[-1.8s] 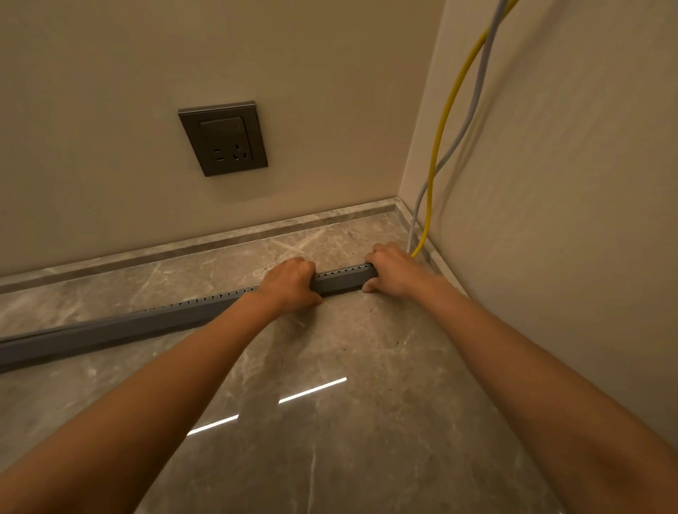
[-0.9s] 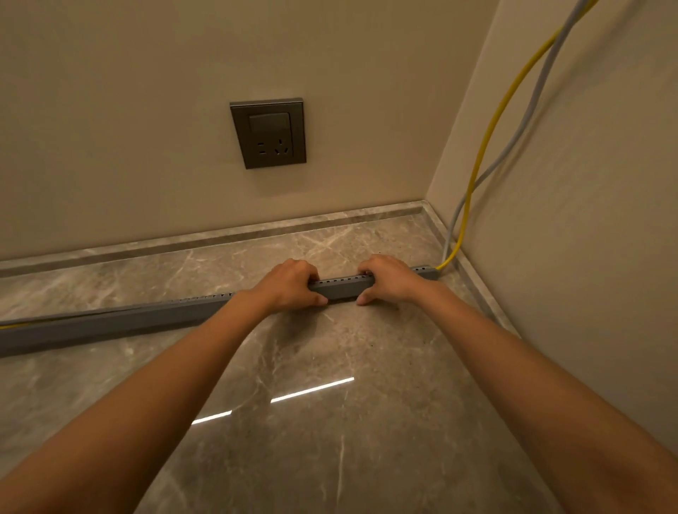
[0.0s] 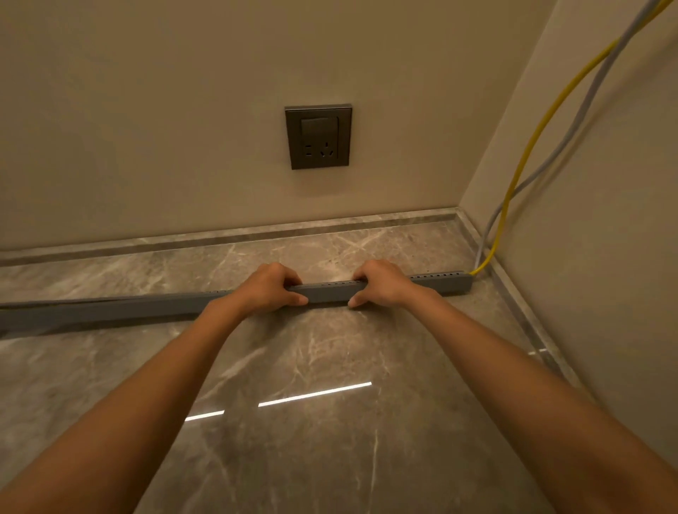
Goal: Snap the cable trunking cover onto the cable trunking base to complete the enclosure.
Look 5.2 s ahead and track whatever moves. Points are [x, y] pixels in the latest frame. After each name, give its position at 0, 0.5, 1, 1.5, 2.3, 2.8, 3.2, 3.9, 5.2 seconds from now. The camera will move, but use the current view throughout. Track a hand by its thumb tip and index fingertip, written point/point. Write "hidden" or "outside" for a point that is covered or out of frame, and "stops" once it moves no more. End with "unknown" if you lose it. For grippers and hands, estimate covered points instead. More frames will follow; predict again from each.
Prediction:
long grey slotted cable trunking with cover: [191, 306] [185, 308] [158, 305] [141, 309] [125, 312] [167, 307] [183, 306] [163, 309] [145, 316]
left hand: [305, 297]/[301, 285] [304, 297]/[299, 283] [250, 298]/[249, 285] [242, 303]/[238, 294] [160, 313]/[166, 300] [195, 307]/[194, 295] [157, 310]/[160, 293] [115, 313]/[119, 301] [33, 332]/[37, 315]
right hand: [345, 302]/[354, 295] [310, 303]/[317, 290] [285, 303]/[297, 298] [253, 304]/[264, 297] [169, 314]/[190, 301] [206, 310]/[222, 293] [207, 318]/[211, 302] [130, 318]/[149, 300] [63, 331]/[89, 313]

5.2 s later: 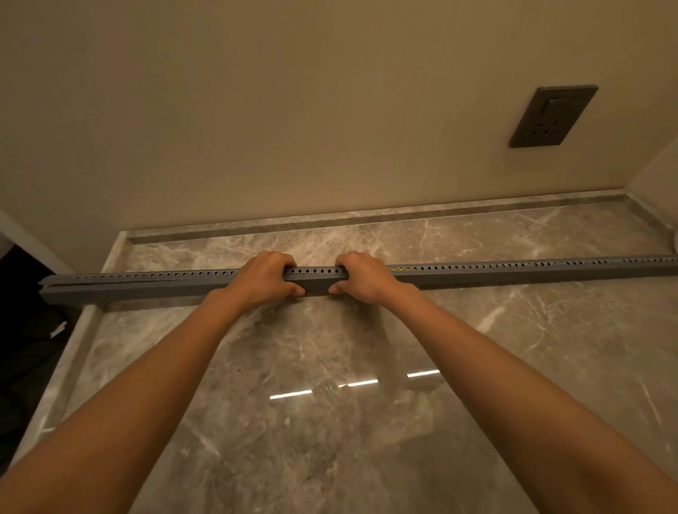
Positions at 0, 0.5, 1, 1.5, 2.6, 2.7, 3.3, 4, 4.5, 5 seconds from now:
long grey slotted cable trunking with cover: [397, 277] [392, 278] [383, 276] [367, 278] [348, 279] [346, 279] [326, 278] [302, 276] [332, 279] [369, 273]
left hand: [304, 288]/[295, 275] [306, 283]/[300, 272] [252, 286]/[241, 279] [248, 281]/[241, 273] [198, 285]/[190, 280] [185, 287]/[179, 281] [143, 283]/[140, 277] [84, 297]/[81, 283] [161, 299]/[172, 272] [273, 272]/[280, 262]
right hand: [328, 287]/[338, 274] [323, 287]/[330, 272] [271, 291]/[282, 276] [263, 293]/[271, 276] [208, 294]/[216, 281] [209, 295]/[217, 282] [155, 292]/[167, 281] [114, 292]/[127, 279] [195, 290]/[197, 267] [381, 280]/[383, 268]

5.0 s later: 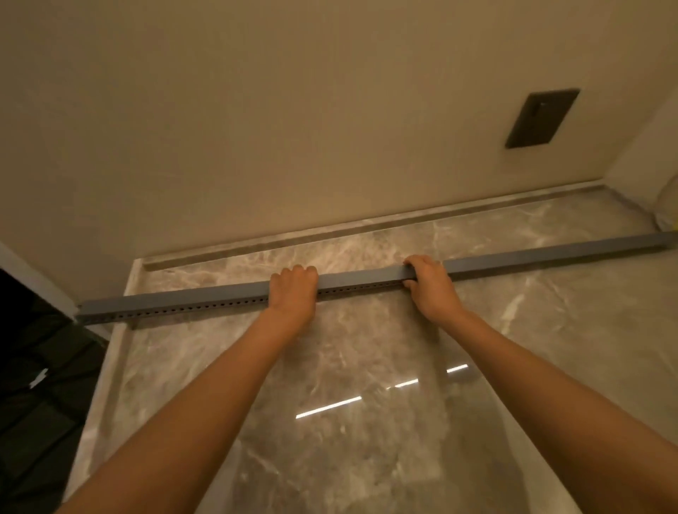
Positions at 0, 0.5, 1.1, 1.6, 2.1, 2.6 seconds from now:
long grey slotted cable trunking with cover: [397, 276] [409, 277] [432, 259] [415, 230] [437, 218] [456, 212]
left hand: [304, 284]/[308, 274] [499, 259]/[496, 252] [525, 239]/[522, 234] [494, 234]/[495, 219] stops
right hand: [409, 281]/[408, 269] [585, 257]/[576, 243] [615, 232]/[601, 221] [587, 211]/[579, 201] [583, 197]/[571, 185] [584, 195]/[571, 190]

